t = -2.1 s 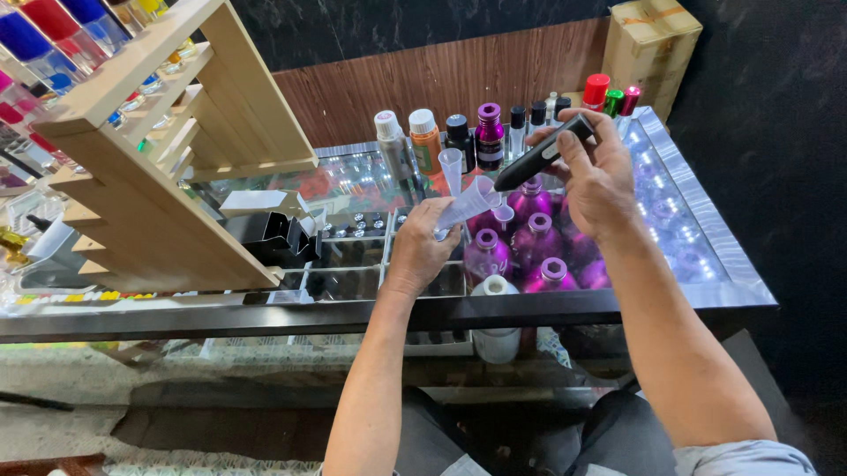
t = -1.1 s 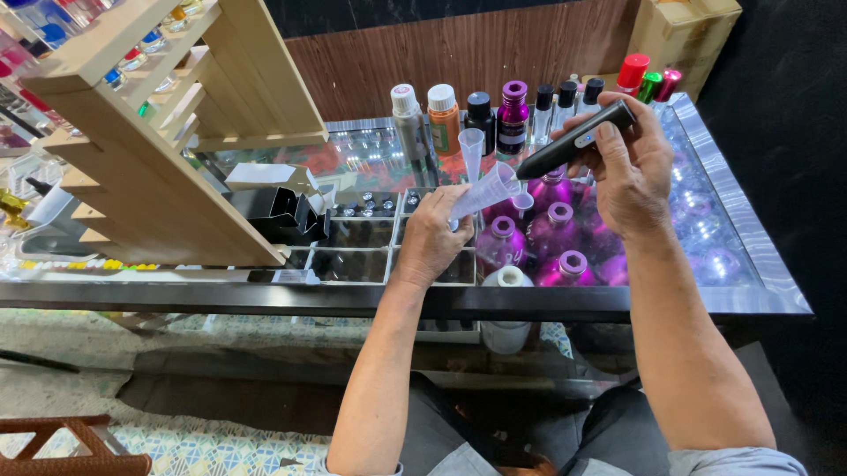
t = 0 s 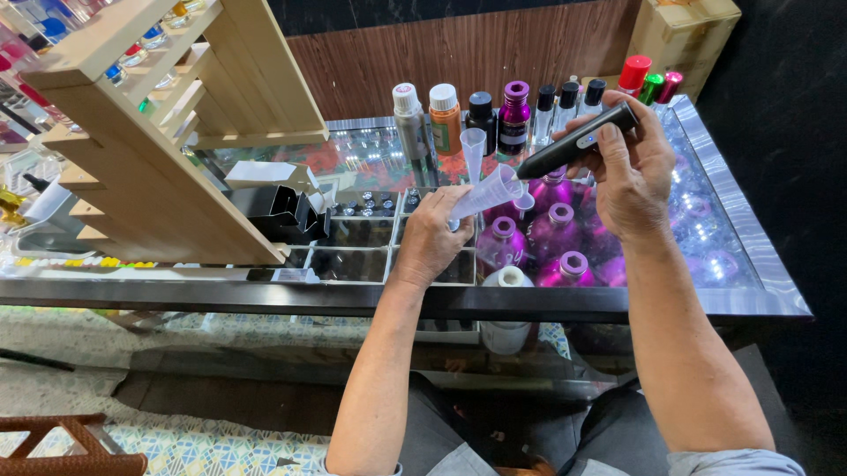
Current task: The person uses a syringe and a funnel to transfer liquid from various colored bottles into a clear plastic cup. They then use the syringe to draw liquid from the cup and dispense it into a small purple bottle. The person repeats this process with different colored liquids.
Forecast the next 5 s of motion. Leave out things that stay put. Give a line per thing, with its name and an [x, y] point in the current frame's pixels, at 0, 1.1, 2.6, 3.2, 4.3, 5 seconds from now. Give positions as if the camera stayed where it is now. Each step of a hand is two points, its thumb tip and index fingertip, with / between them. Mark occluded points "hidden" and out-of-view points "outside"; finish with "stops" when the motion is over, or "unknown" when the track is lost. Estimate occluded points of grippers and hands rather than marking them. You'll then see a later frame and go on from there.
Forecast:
black handheld electric mixer: [573, 143] [573, 143] [575, 145] [574, 145] [575, 146] [603, 141]
right hand: [611, 126]/[614, 98] [611, 127]/[615, 99] [614, 129]/[618, 98] [614, 129]/[619, 98] [614, 129]/[613, 105] [644, 123]/[651, 94]

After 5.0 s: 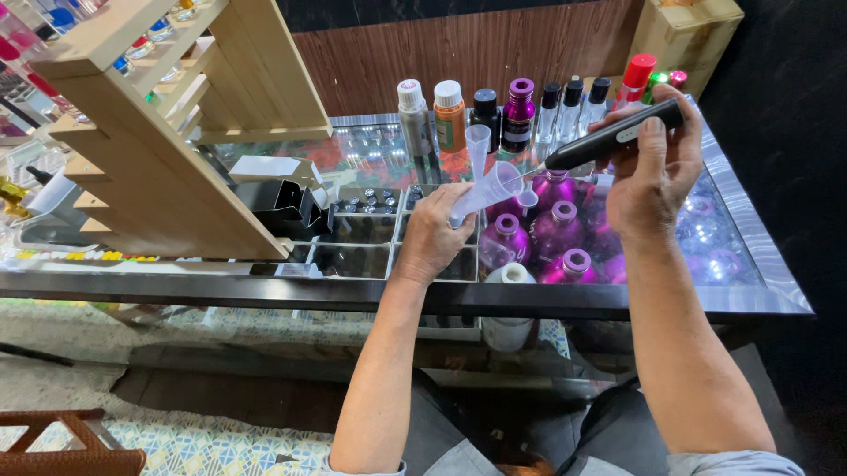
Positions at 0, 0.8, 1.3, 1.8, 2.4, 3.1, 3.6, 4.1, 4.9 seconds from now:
black handheld electric mixer: [609, 138] [690, 197] [659, 227] [644, 243] [609, 222] [594, 224] [628, 228] stops
wide clear conical measuring cup: [487, 190] [448, 174] [447, 168] stops
purple bottle cap: [521, 87] [521, 87] [521, 87] [521, 87] [521, 87] [521, 87] [521, 87] [520, 91] [545, 92]
left hand: [476, 216]/[473, 182] [463, 211]/[442, 175] [459, 203]/[436, 166] [460, 203]/[433, 165] [458, 207]/[430, 164] [455, 226]/[435, 200] [455, 225]/[438, 204] [456, 221]/[442, 202] [456, 212]/[446, 200]
right hand: [650, 120]/[658, 91] [719, 177]/[746, 153] [670, 221]/[680, 196] [635, 237]/[634, 212] [615, 229]/[610, 203] [591, 235]/[594, 197] [541, 118]/[548, 87] [509, 114]/[511, 87] [529, 104]/[541, 80]

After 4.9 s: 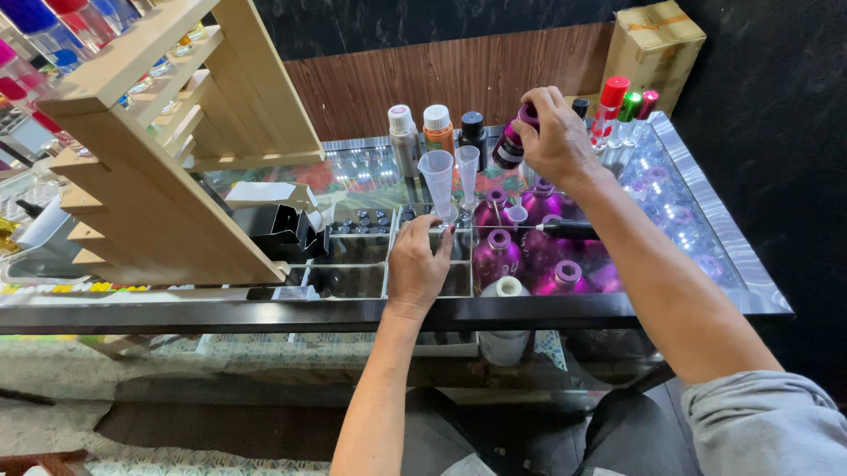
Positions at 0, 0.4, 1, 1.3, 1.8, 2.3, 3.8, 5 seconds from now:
purple metal bottle with black label: [513, 143] [509, 224] [500, 243] [498, 244] [496, 240] [496, 243] [478, 235] [472, 223]
purple bottle cap: [528, 114] [533, 182] [520, 192] [514, 198] [503, 207] [510, 208] [529, 221] [519, 244]
left hand: [450, 230]/[439, 218] [526, 248]/[485, 204] [521, 264]/[500, 224] [525, 265]/[504, 239] [522, 258]/[501, 235] [521, 264]/[500, 236] [521, 248]/[487, 221] [497, 244]/[465, 215]
right hand: [514, 125]/[524, 103] [509, 191]/[521, 173] [488, 197]/[515, 214] [487, 196]/[518, 221] [495, 193]/[517, 216] [495, 207]/[515, 218] [526, 237]/[521, 212] [620, 200]/[615, 181]

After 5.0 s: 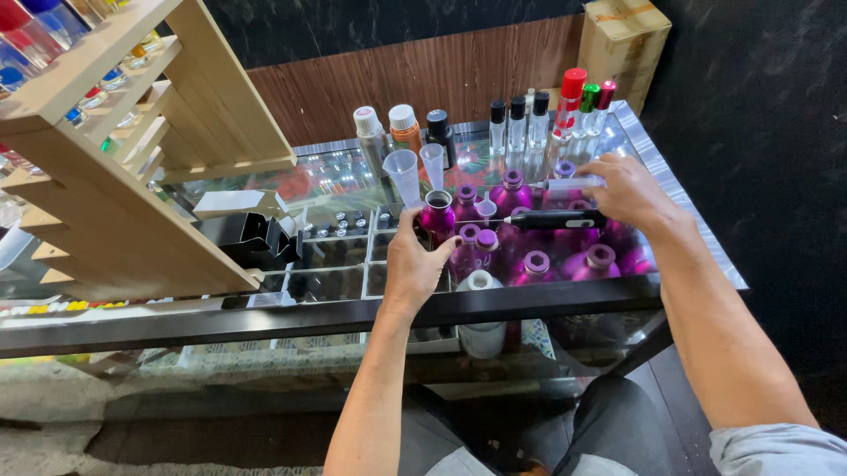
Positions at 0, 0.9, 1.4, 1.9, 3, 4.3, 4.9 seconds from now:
purple metal bottle with black label: [437, 221] [441, 219] [444, 220] [453, 221] stops
clear plastic syringe with needle: [573, 184] [571, 155] [528, 162] [492, 161] [487, 160] [494, 155] [494, 156]
right hand: [584, 191]/[578, 172] [586, 156]/[576, 142] [540, 166]/[531, 129] [506, 138]/[501, 121] [507, 131]/[482, 130] [521, 124]/[488, 131] [524, 124]/[489, 134]

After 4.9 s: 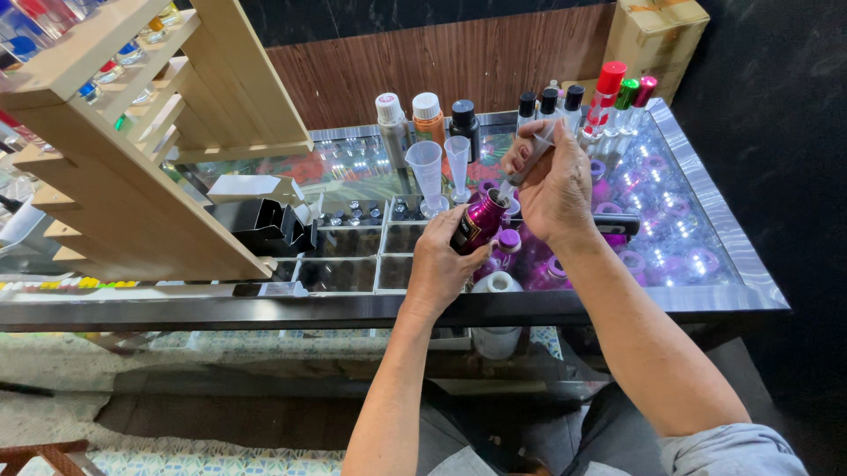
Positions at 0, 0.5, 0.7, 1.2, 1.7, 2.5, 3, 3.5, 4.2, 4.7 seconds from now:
purple metal bottle with black label: [479, 222] [479, 222] [479, 222] [480, 223] [476, 220] [498, 179] [538, 146] [541, 155] stops
clear plastic syringe with needle: [532, 155] [534, 153] [534, 152] [535, 151] [536, 148] [694, 109] [726, 116] [719, 117] [720, 119] [703, 120]
left hand: [492, 247]/[470, 206] [491, 248]/[470, 206] [493, 247]/[470, 205] [492, 247]/[470, 205] [492, 243]/[466, 203] [522, 199]/[494, 163] [561, 164]/[530, 134] [561, 173]/[533, 151] [548, 190]/[525, 174] [435, 220]/[393, 174]
right hand: [565, 121]/[525, 130] [569, 119]/[524, 135] [570, 117]/[525, 134] [572, 115]/[522, 135] [551, 125]/[532, 117] [727, 92]/[712, 86] [761, 103]/[745, 95] [751, 103]/[739, 96] [753, 108]/[741, 97] [733, 108]/[722, 99]

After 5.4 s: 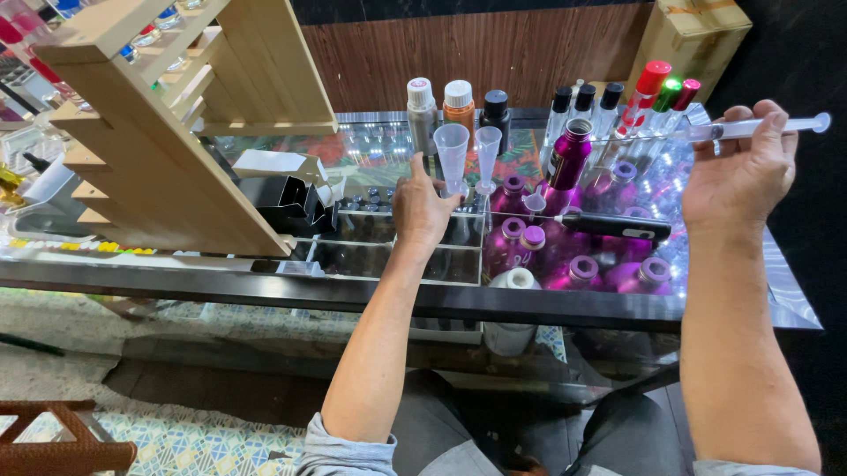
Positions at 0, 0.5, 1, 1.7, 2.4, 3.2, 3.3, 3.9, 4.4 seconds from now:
narrow clear conical measuring cup: [487, 155] [487, 155] [487, 155] [491, 155] [509, 186] [512, 187] stops
clear plastic syringe with needle: [741, 128] [737, 129] [738, 129] [728, 130] [694, 124] [659, 121] [662, 122] [646, 132] [642, 136]
left hand: [464, 198]/[421, 154] [465, 196]/[425, 160] [480, 198]/[464, 178] [506, 179]/[487, 167] [498, 208]/[500, 182] [497, 217]/[491, 173] [498, 218]/[488, 171] stops
right hand: [776, 116]/[763, 106] [772, 116]/[756, 109] [772, 114]/[756, 108] [760, 113]/[746, 109] [725, 106]/[720, 100] [667, 106]/[665, 91] [678, 105]/[670, 95] [730, 99]/[657, 113] [717, 99]/[655, 102]

